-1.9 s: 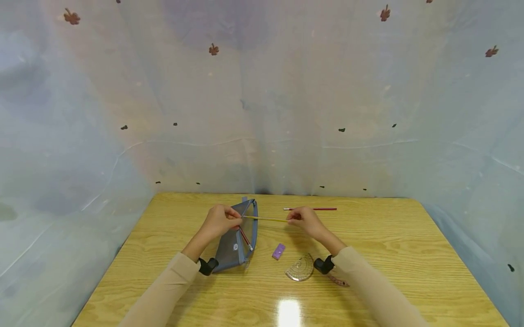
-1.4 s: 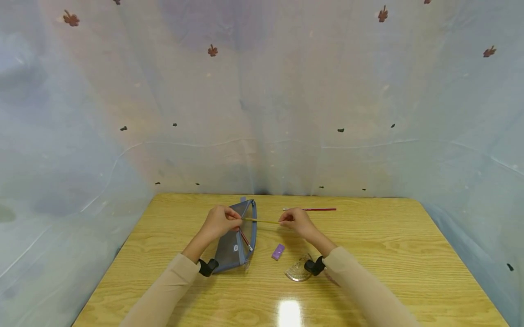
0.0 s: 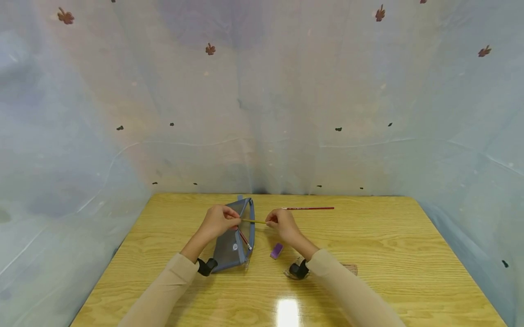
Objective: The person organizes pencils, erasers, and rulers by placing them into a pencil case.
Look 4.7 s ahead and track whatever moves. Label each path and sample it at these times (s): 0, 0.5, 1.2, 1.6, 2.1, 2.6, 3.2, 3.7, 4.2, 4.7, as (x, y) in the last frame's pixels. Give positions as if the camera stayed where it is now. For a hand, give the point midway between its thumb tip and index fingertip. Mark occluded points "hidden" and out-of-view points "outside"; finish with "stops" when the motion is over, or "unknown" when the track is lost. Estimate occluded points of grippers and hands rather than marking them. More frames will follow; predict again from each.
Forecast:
yellow pencil: (247, 221) (246, 222) (244, 224) (243, 225) (242, 227) (243, 228) (242, 230) stops
right hand: (263, 224) (262, 226) (259, 229) (256, 231) (254, 234) (254, 235) (250, 239) (246, 241) (244, 242) (241, 243)

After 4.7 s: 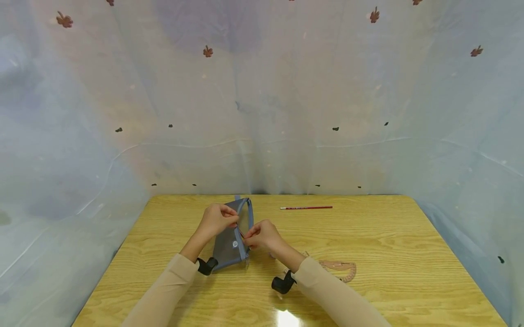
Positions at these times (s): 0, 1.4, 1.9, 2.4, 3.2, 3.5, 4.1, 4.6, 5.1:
right hand: (241, 243) (241, 240) (248, 237) (256, 233) (270, 228) (277, 225) (291, 221) (299, 219) (307, 215)

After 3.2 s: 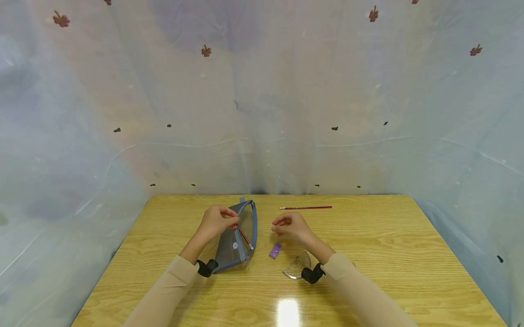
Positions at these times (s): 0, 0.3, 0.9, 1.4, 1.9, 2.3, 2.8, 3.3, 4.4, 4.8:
right hand: (270, 228) (276, 225) (290, 221) (298, 219) (306, 215) (312, 212) (318, 206) stops

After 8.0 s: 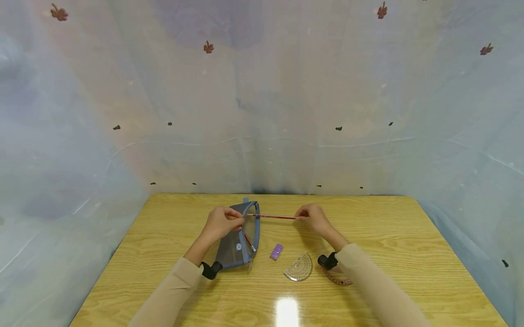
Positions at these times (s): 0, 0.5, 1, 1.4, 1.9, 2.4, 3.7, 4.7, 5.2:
red pencil with white eraser tip: (273, 216) (265, 218) (259, 219) (255, 218) (253, 219) (250, 219) (243, 224) (242, 229) (244, 230)
right hand: (293, 219) (283, 220) (277, 222) (273, 222) (270, 224) (266, 226) (255, 235) (247, 239) (244, 240)

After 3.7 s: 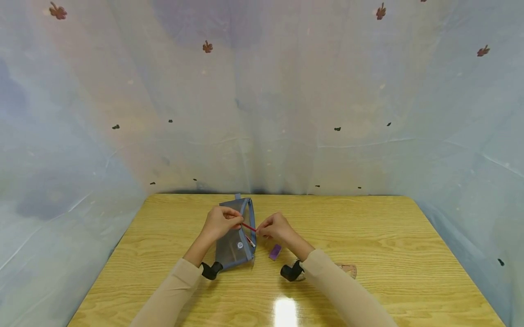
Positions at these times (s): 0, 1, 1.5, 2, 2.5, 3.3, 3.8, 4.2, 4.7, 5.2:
red pencil with white eraser tip: (242, 223) (241, 229) (243, 229) (244, 229) (243, 230) (243, 235) stops
right hand: (254, 235) (246, 239) (243, 240) (244, 238) (248, 236) (263, 240) (269, 246) (270, 252) stops

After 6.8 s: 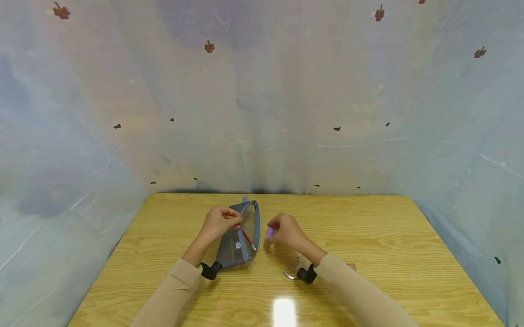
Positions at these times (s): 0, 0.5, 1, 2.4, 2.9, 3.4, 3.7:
purple eraser: (270, 233) (261, 228) (256, 227) (251, 231) stops
right hand: (264, 235) (255, 231) (250, 228) (255, 226) (258, 229) (268, 234) (275, 237)

